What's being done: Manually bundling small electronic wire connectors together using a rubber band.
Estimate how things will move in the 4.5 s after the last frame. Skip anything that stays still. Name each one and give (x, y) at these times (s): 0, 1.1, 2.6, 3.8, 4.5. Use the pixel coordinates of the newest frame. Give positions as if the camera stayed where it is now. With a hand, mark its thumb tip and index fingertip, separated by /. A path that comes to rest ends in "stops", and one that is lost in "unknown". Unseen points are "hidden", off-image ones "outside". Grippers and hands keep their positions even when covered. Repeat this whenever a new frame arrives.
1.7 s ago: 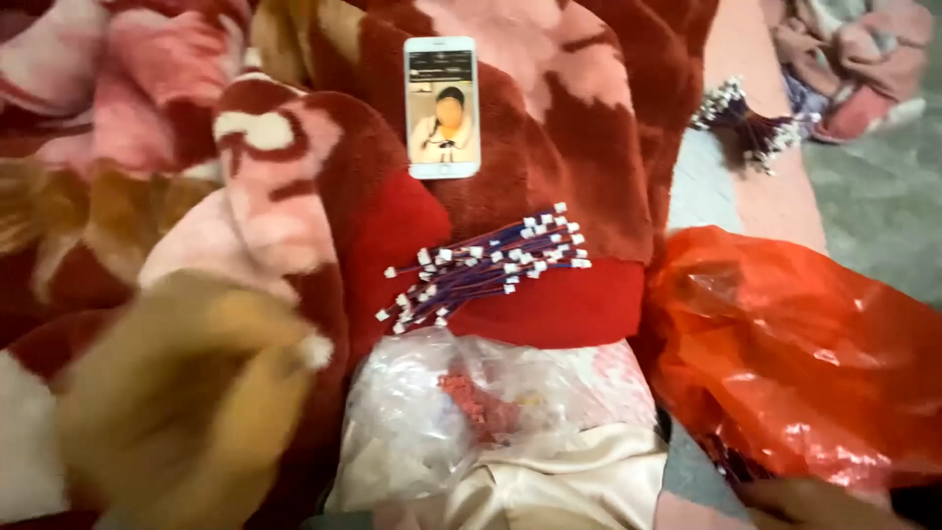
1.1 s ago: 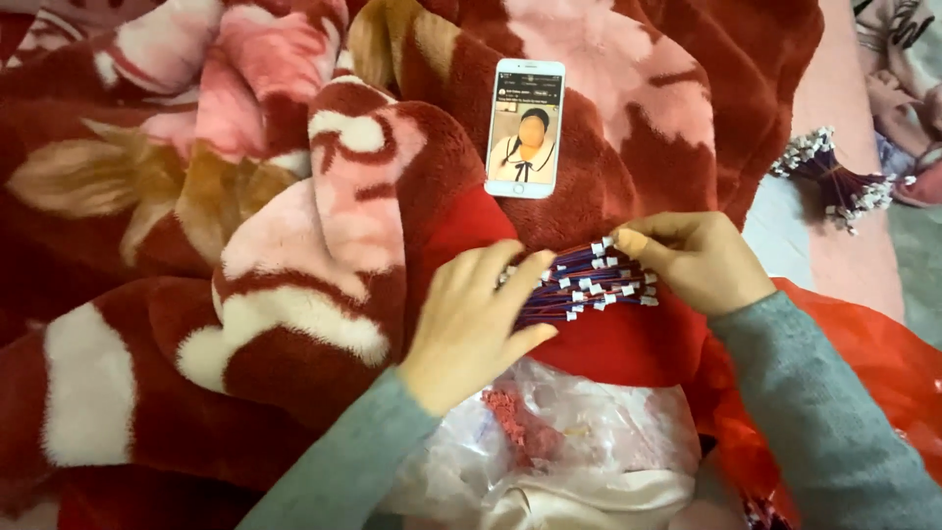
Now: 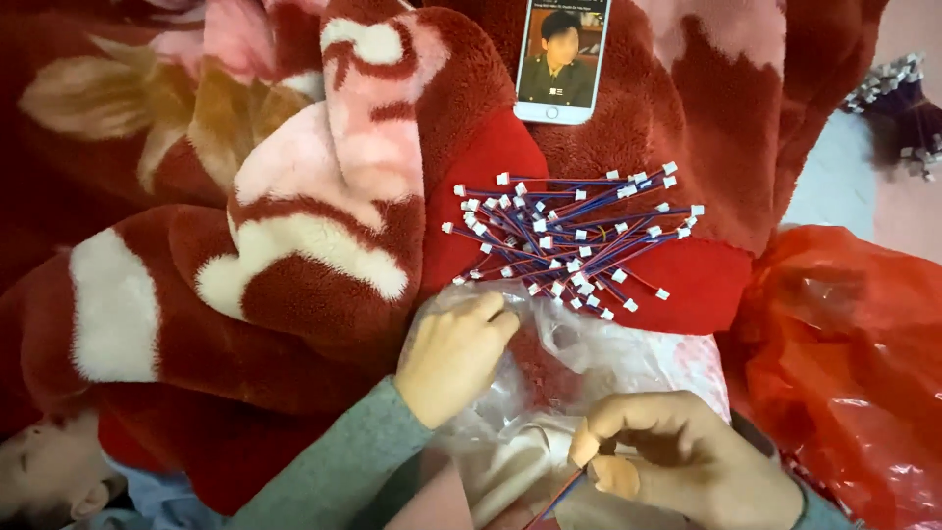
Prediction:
red-blue wire with white connectors: (559, 498) (528, 420) (544, 365) (531, 342) (562, 355)
left hand: (491, 336)/(494, 336) (522, 338)/(513, 353) (539, 343)/(541, 338) (544, 348)/(552, 342) (558, 355)/(559, 362)
right hand: (590, 467)/(573, 468) (556, 387)/(537, 374) (556, 352)/(544, 367) (576, 352)/(567, 331) (569, 355)/(549, 356)

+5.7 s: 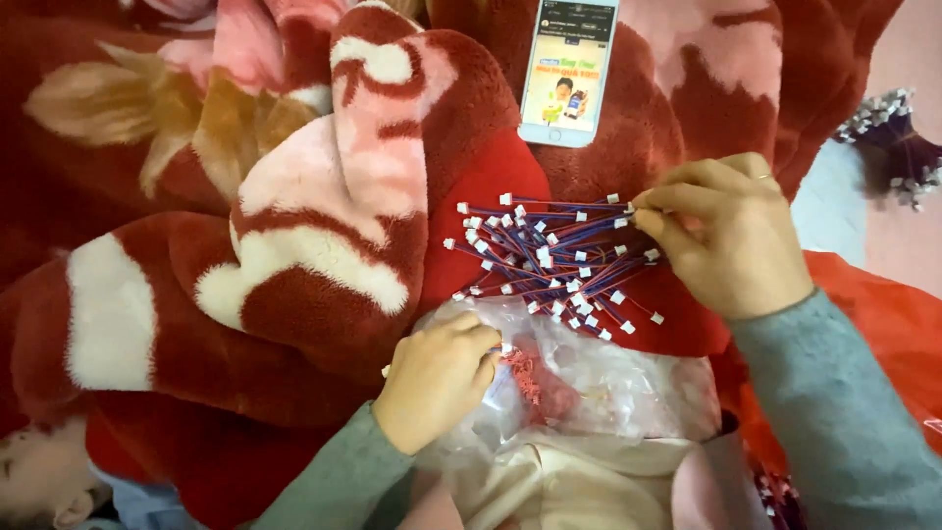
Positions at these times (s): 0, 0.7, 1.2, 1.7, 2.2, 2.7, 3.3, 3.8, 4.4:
red-blue wire with white connectors: (449, 358) (465, 347) (451, 358) (493, 364) (507, 372) (520, 382) (508, 380) (498, 375) (498, 392)
red-blue wire with white connectors: (596, 228) (599, 314) (569, 335) (515, 401) (516, 396) (545, 394) (557, 381) (549, 381) (560, 388)
left hand: (498, 356)/(488, 355) (480, 348)/(475, 346) (469, 362)/(479, 356) (516, 367)/(507, 384) (541, 369)/(547, 364) (530, 370)/(543, 363) (538, 374)/(557, 353) (536, 378)/(542, 371) (525, 387)/(555, 382)
right hand: (637, 213)/(640, 203) (649, 329)/(645, 309) (626, 351)/(620, 330) (543, 395)/(525, 379) (557, 376)/(539, 376) (556, 374)/(540, 388) (576, 358)/(559, 370) (569, 374)/(542, 367) (568, 383)/(554, 394)

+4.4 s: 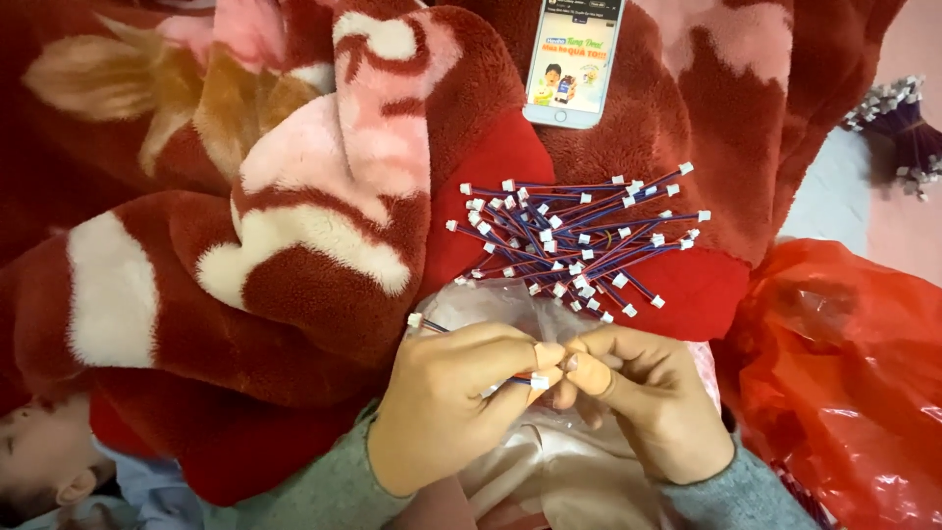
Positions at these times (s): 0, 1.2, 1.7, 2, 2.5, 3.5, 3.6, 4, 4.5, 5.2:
red-blue wire with white connectors: (500, 371) (513, 351) (466, 292) (457, 339) (476, 324) (585, 388) (643, 418) (585, 417) (515, 415) (496, 429)
red-blue wire with white connectors: (562, 368) (559, 380) (488, 289) (515, 328) hidden hidden hidden hidden (535, 405) (516, 423)
red-blue wire with white connectors: hidden hidden (639, 193) (633, 199) (656, 212) (617, 359) (681, 383) (633, 389) (569, 395) (546, 390)
left hand: (527, 366)/(558, 361) (554, 381)/(545, 367) (482, 305)/(454, 326) (488, 341)/(491, 338) (494, 334)/(464, 343) (601, 373)/(609, 357) (658, 408)/(671, 392) (746, 481)/(765, 451) (543, 400)/(550, 394) (514, 395)/(532, 384)
right hand: (571, 363)/(556, 374) (565, 376)/(561, 395) (682, 173)/(692, 134) (686, 178)/(691, 166) (724, 191)/(745, 199) (633, 374)/(615, 357) (691, 411)/(686, 387) (724, 434)/(710, 417) (581, 396)/(563, 410) (553, 390)/(537, 402)

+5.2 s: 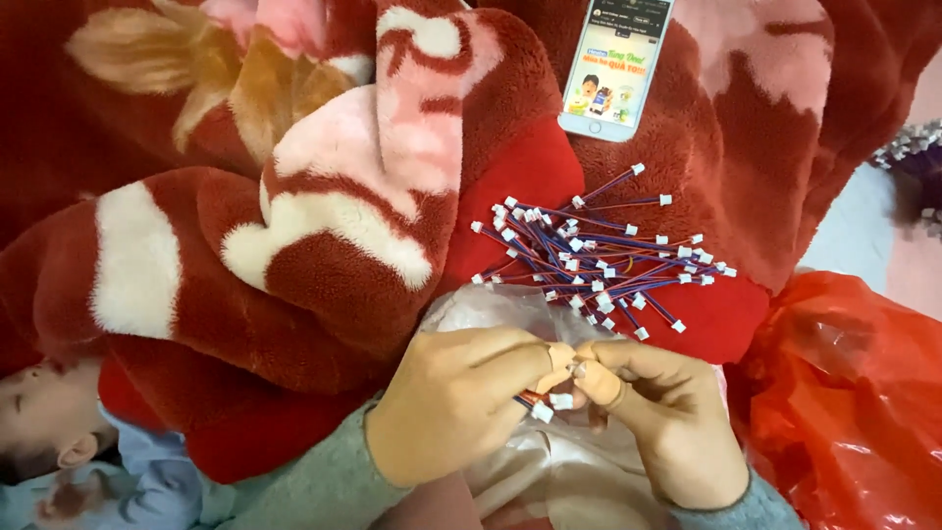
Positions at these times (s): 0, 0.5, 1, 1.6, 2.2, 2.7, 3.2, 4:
red-blue wire with white connectors: (524, 402) (523, 407) (519, 384) (505, 343) (475, 344) (486, 326) (491, 340) (500, 365)
red-blue wire with white connectors: (545, 397) (538, 404) (531, 368) (525, 332) (512, 323) (503, 317) (511, 319) hidden
red-blue wire with white connectors: (574, 370) (588, 377) (590, 374) (549, 335) (530, 325) (518, 319) (529, 322) hidden
red-blue wire with white connectors: hidden hidden hidden hidden (629, 195) (671, 313) (518, 378) (541, 379)
left hand: (545, 369)/(564, 360) (562, 369)/(598, 384) (588, 378)/(605, 372) (554, 346)/(497, 359) (509, 347)/(524, 344) (531, 333)/(496, 343) (545, 332)/(536, 343) (554, 349)/(555, 345)
right hand: (580, 372)/(562, 383) (584, 378)/(554, 385) (592, 377)/(571, 396) (639, 260)/(632, 254) (674, 185)/(672, 190) (718, 307)/(695, 292) (545, 357)/(526, 357) (556, 364)/(541, 367)

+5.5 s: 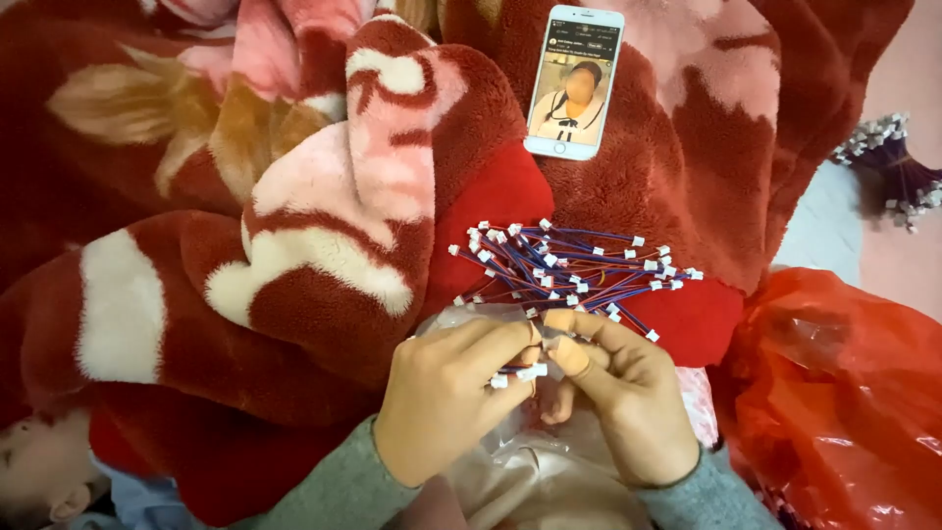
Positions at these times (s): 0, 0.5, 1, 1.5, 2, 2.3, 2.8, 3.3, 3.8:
red-blue wire with white connectors: (492, 381) (483, 371) (477, 359) (456, 351) (478, 375) (475, 376) (479, 364) (445, 330) (451, 359)
red-blue wire with white connectors: (509, 372) (502, 360) (494, 346) (473, 336) (500, 366) (498, 373) (477, 338) (462, 312) hidden
red-blue wire with white connectors: (525, 370) (521, 357) (516, 344) (492, 344) (521, 362) (519, 372) (494, 335) (476, 307) hidden
red-blue wire with white connectors: (543, 346) (538, 350) (554, 335) (548, 345) (556, 345) (562, 348) (549, 355) (489, 305) hidden
left hand: (524, 362)/(523, 353) (529, 357)/(527, 340) (541, 345)/(548, 332) (532, 349)/(553, 327) (542, 358)/(549, 344) (550, 367)/(556, 346) (541, 356)/(535, 375) (499, 325)/(471, 337) (480, 356)/(495, 351)
right hand: (558, 346)/(542, 326) (548, 343)/(535, 362) (562, 340)/(542, 340) (563, 346)/(545, 348) (565, 349)/(545, 348) (568, 354)/(549, 351) (570, 367)/(555, 360) (664, 245)/(653, 225) (636, 239)/(632, 231)

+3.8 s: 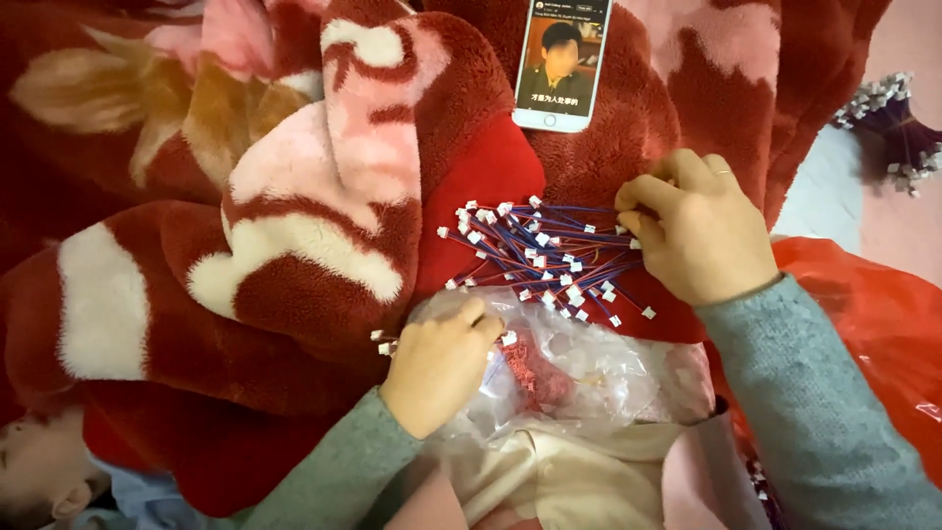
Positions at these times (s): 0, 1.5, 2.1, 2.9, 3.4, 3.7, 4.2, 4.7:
red-blue wire with white connectors: (445, 344) (423, 309) (439, 341) (458, 348) (426, 336) (450, 379) (464, 362) (467, 357)
red-blue wire with white connectors: hidden (433, 293) hidden hidden (439, 321) hidden hidden hidden
red-blue wire with white connectors: hidden (445, 290) hidden hidden (454, 323) hidden hidden hidden
red-blue wire with white connectors: hidden (457, 284) hidden hidden (467, 316) hidden hidden hidden
red-blue wire with white connectors: (596, 236) (662, 219) (686, 241) (644, 267) (539, 345) (523, 343) (535, 322) (536, 314)
left hand: (474, 340)/(489, 334) (473, 313)/(483, 314) (458, 343)/(470, 340) (498, 356)/(477, 365) (480, 346)/(488, 345) (515, 345)/(521, 336) (516, 333)/(537, 306) (501, 332)/(529, 302)
right hand: (631, 213)/(626, 206) (720, 241)/(721, 221) (751, 256)/(743, 228) (721, 281)/(706, 255) (587, 348)/(575, 324) (531, 345)/(518, 344) (539, 319)/(524, 315) (556, 309)/(542, 319)

